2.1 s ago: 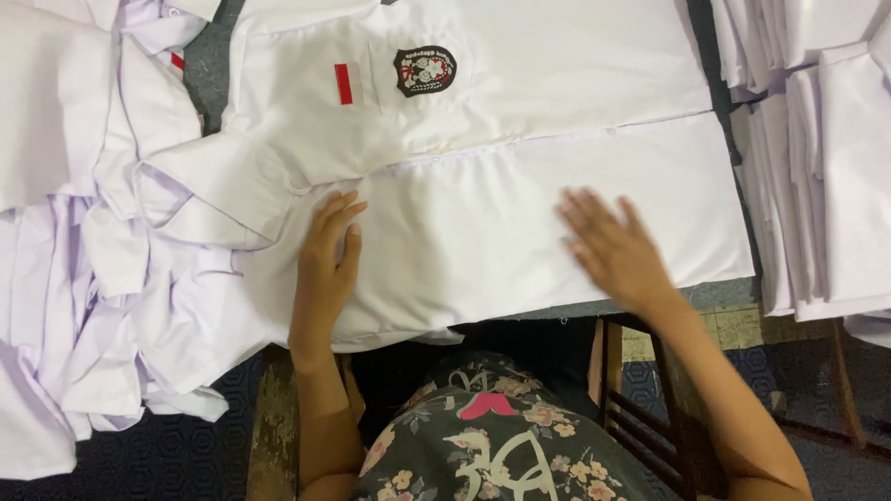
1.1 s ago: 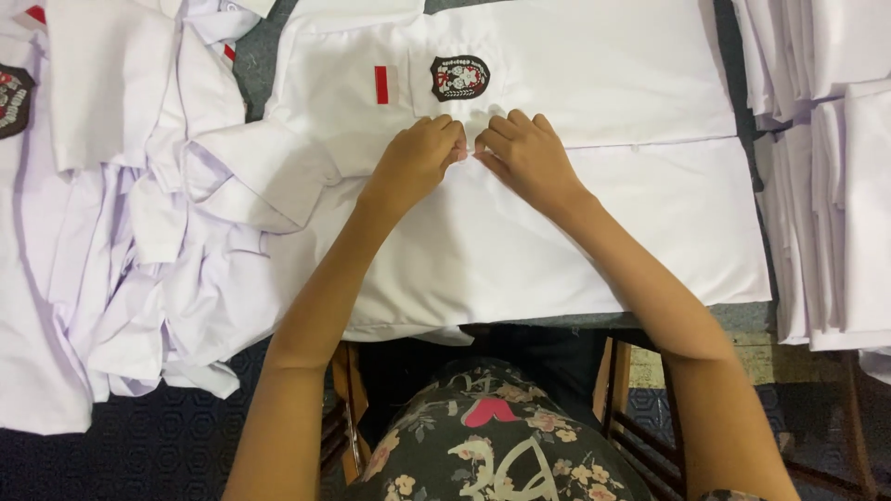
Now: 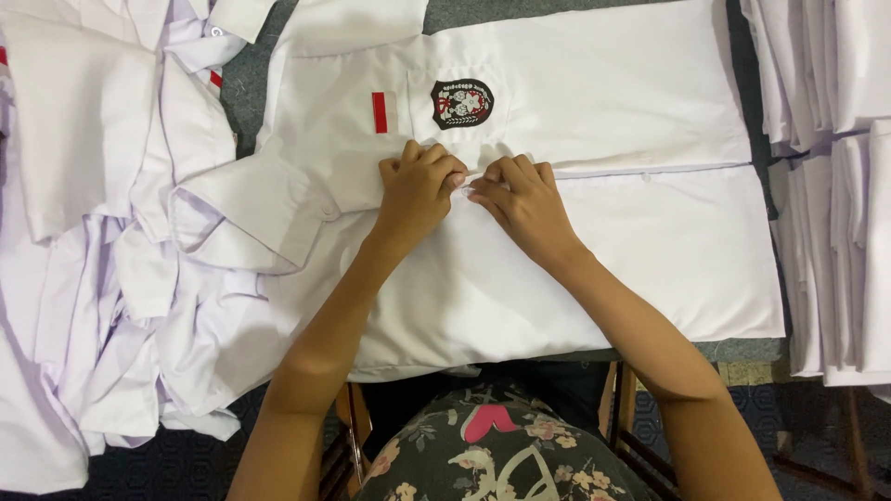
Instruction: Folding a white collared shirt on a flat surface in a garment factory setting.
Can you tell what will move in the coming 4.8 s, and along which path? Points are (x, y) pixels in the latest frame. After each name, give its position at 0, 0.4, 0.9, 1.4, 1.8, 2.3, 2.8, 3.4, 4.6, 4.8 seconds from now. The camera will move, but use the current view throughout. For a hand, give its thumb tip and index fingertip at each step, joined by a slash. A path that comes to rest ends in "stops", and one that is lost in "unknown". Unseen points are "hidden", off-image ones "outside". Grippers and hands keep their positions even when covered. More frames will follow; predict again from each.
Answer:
left hand: (460, 174)/(460, 183) (461, 171)/(460, 181) (460, 167)/(459, 178) (461, 169)/(460, 179) (460, 171)/(460, 181) (462, 191)/(463, 183) (467, 192)/(463, 184) (455, 196)/(455, 194) stops

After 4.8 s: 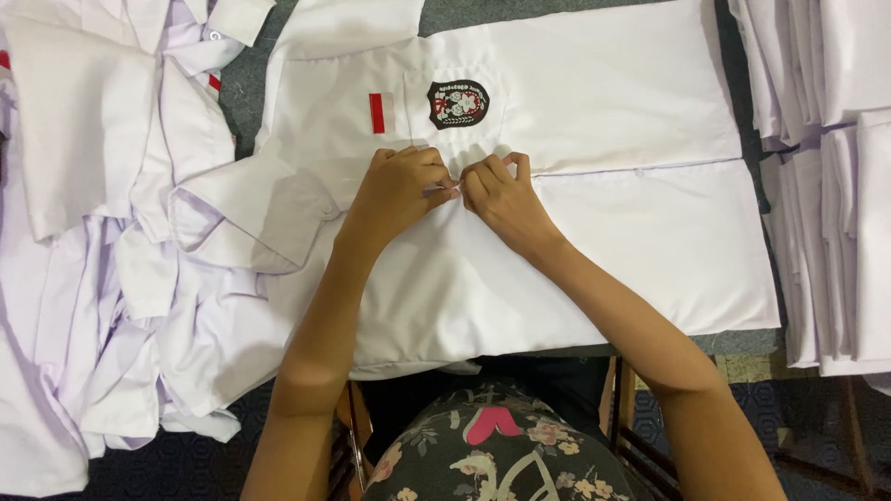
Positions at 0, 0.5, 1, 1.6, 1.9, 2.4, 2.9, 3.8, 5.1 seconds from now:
left hand: (448, 194)/(448, 194) (448, 191)/(448, 189) (452, 196)/(454, 186) (453, 269)/(468, 229) (514, 273)/(524, 223) (621, 341)/(650, 290) (525, 191)/(534, 167) (529, 183)/(526, 182) (524, 170)/(527, 177)
right hand: (466, 186)/(474, 188) (466, 189)/(472, 186) (493, 214)/(479, 192) (641, 235)/(636, 190) (705, 229)/(710, 185) (615, 247)/(609, 208) (691, 207)/(694, 176) (711, 164)/(713, 150) (548, 188)/(552, 179)

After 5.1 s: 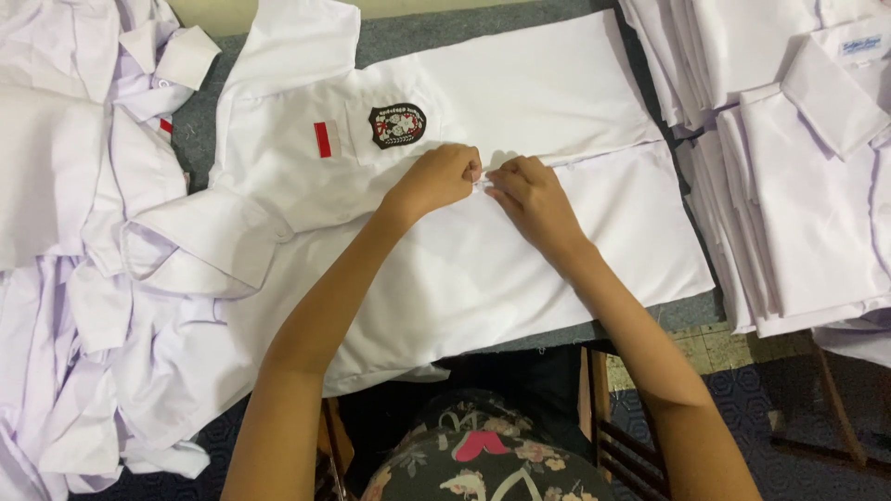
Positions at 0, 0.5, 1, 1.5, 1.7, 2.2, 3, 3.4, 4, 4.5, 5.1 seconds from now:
left hand: (467, 176)/(471, 182) (472, 172)/(474, 179) (479, 171)/(479, 173) (477, 170)/(479, 170) (479, 170)/(479, 170) (478, 168)/(478, 169) (478, 166)/(480, 165) (478, 167)/(480, 166) (480, 170)/(480, 168) stops

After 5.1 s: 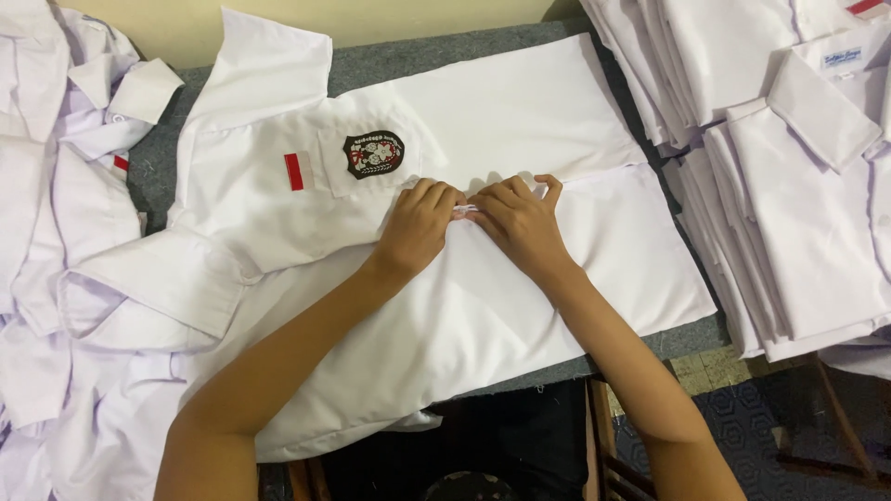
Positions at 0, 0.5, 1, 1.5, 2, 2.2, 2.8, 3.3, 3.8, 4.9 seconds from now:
left hand: (464, 209)/(459, 204) (461, 216)/(461, 202) (461, 214)/(458, 207) (453, 211)/(448, 206) (455, 216)/(453, 211) (454, 214)/(453, 208) (455, 215)/(456, 209) (462, 223)/(467, 205) (495, 319)/(511, 270) (517, 275)/(540, 239)
right hand: (467, 214)/(475, 204) (468, 212)/(480, 211) (466, 214)/(474, 212) (468, 213)/(476, 213) (465, 207)/(476, 210) (466, 206)/(478, 210) (470, 217)/(480, 213) (486, 238)/(477, 214) (624, 242)/(616, 209) (587, 225)/(579, 197)

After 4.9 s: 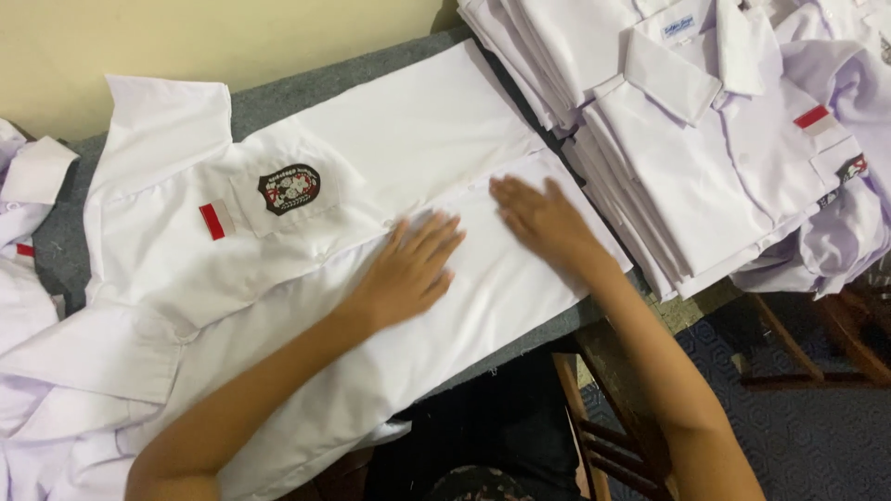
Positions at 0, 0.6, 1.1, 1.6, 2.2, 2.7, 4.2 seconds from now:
left hand: (450, 272)/(463, 234) (452, 181)/(450, 186) (462, 182)/(461, 181) (454, 175)/(460, 180) (462, 177)/(466, 180) stops
right hand: (504, 212)/(493, 188) (478, 186)/(477, 183) (474, 179)/(474, 175) (474, 178)/(477, 168) (474, 188)/(477, 181) stops

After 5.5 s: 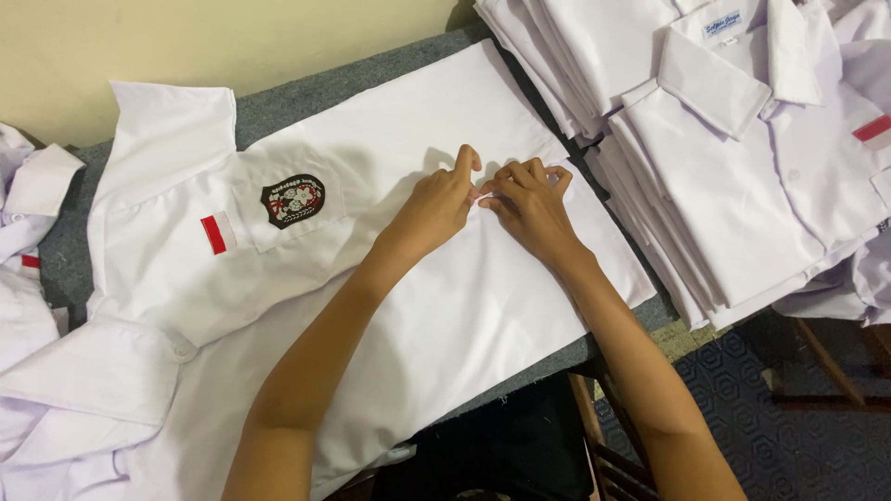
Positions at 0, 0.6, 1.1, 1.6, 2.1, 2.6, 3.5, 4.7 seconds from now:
left hand: (464, 201)/(478, 174) (467, 205)/(476, 186) (468, 204)/(473, 188) (469, 202)/(475, 182) (471, 204)/(473, 196) (471, 209)/(478, 194) (487, 182)/(481, 184) (485, 202)/(486, 191)
right hand: (483, 201)/(485, 194) (487, 198)/(488, 203) (485, 200)/(486, 202) (488, 196)/(488, 197) (490, 190)/(489, 192) (579, 178)/(576, 178) (541, 200)/(529, 194) (530, 201)/(522, 169)

